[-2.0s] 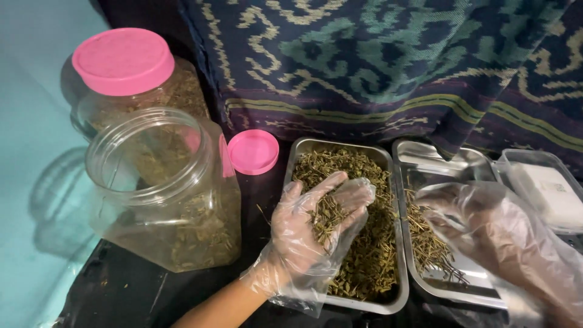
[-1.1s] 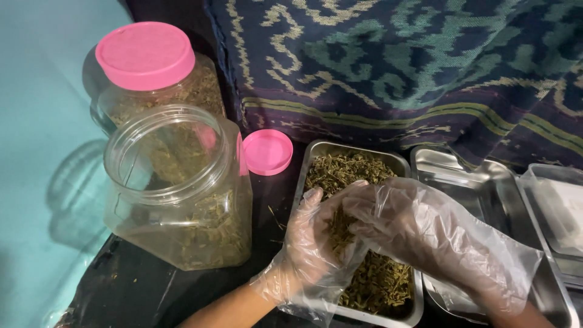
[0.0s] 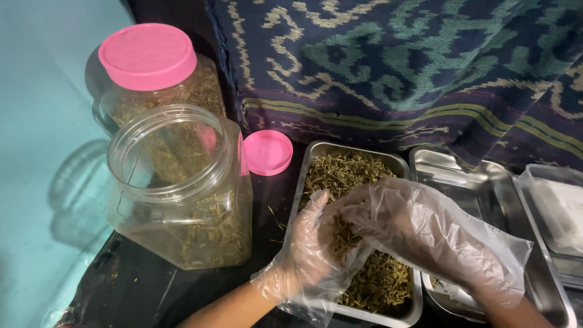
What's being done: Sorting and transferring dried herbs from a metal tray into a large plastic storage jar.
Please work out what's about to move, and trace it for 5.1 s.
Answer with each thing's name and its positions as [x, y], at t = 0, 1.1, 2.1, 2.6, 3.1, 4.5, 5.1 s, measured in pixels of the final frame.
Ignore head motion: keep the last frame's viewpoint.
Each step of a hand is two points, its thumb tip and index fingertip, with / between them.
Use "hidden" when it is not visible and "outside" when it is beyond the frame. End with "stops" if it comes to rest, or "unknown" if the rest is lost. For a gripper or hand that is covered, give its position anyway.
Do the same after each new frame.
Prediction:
handful of dried herbs: [343, 236] [345, 239] [346, 236] [345, 236] [344, 235] [360, 234] [372, 224]
left hand: [327, 192]/[368, 190] [328, 193]/[367, 197] [326, 190]/[371, 191] [323, 190]/[370, 192] [323, 190]/[369, 191] [341, 183]/[385, 185] [359, 173]/[403, 175]
right hand: [381, 186]/[353, 190] [364, 219]/[352, 207] [445, 167]/[397, 201] [502, 238]/[486, 227] [462, 232]/[456, 222] [437, 221]/[393, 215] [416, 183]/[379, 196]

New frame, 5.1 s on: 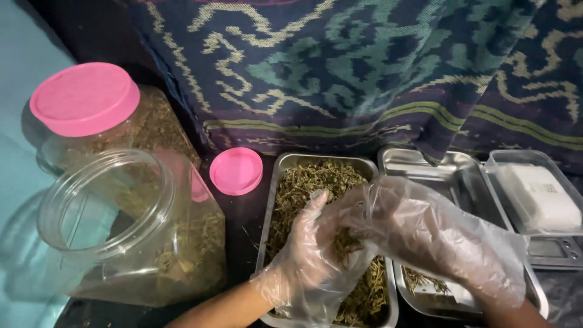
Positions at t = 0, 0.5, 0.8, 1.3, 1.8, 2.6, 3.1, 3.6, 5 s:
left hand: [326, 191]/[370, 188] [334, 193]/[374, 195] [333, 191]/[375, 200] [334, 193]/[366, 197] [324, 187]/[374, 192] [324, 191]/[375, 193] [329, 195]/[374, 195] [328, 194]/[375, 195] [325, 193]/[371, 190]
right hand: [385, 194]/[345, 216] [371, 198]/[366, 192] [377, 178]/[379, 179] [458, 188]/[397, 171] [426, 214]/[417, 207] [458, 208]/[435, 187] [383, 233]/[375, 220] [470, 237]/[413, 205] [384, 241]/[381, 223]

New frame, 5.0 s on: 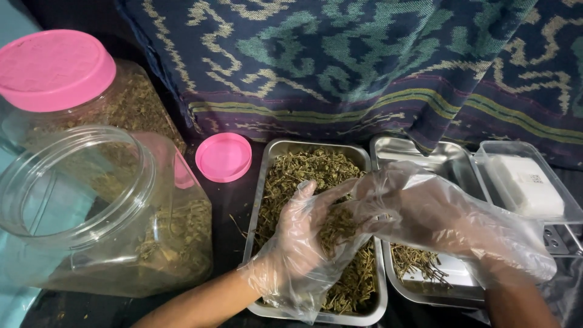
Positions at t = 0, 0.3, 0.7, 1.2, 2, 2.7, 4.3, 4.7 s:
handful of dried herbs: [334, 228] [335, 228] [335, 230] [331, 230] [333, 233] [327, 238] [333, 226] [334, 228]
right hand: [372, 230]/[369, 211] [365, 226]/[368, 197] [408, 219]/[374, 213] [456, 196]/[455, 169] [379, 188]/[350, 183] [364, 218]/[360, 208] [403, 214]/[359, 184] [418, 208]/[413, 184]

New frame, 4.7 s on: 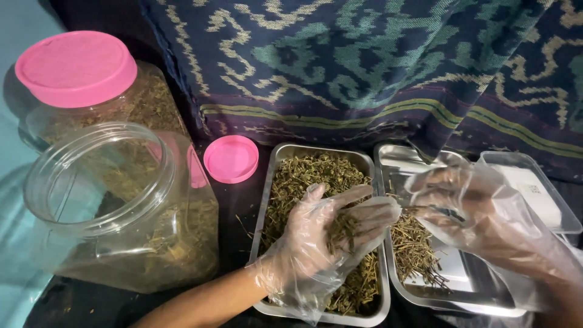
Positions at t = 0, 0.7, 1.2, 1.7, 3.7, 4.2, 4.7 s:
right hand: [422, 214]/[417, 190] [425, 224]/[415, 220] [420, 213]/[430, 203] [403, 198]/[375, 189] [377, 217]/[380, 180] [468, 206]/[446, 192] [406, 215]/[377, 217]

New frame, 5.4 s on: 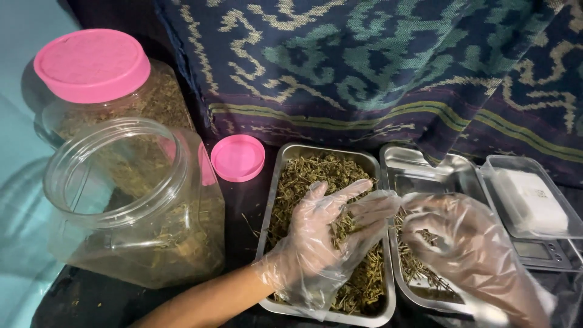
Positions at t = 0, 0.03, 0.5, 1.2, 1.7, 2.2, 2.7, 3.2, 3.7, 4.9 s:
right hand: [414, 246]/[415, 198] [416, 242]/[418, 195] [413, 227]/[406, 218] [407, 195]/[370, 203] [394, 198]/[372, 198] [406, 193]/[371, 199] [400, 192]/[367, 198] [407, 212]/[383, 196] [401, 249]/[382, 202] [417, 197]/[403, 200]

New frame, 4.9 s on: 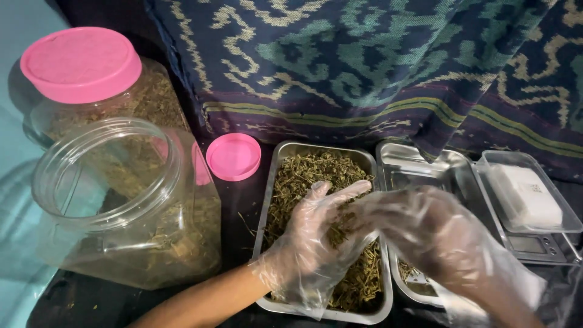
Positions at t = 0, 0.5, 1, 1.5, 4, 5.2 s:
handful of dried herbs: [338, 230] [338, 236] [337, 233] [336, 229] [29, 137] hidden
left hand: [326, 179]/[369, 183] [327, 184]/[372, 195] [326, 182]/[369, 192] [322, 174]/[370, 180] outside/[20, 46] [170, 122]/[161, 91]
right hand: [413, 193]/[399, 197] [390, 193]/[355, 197] [372, 198]/[360, 198] [414, 209]/[410, 191] unknown

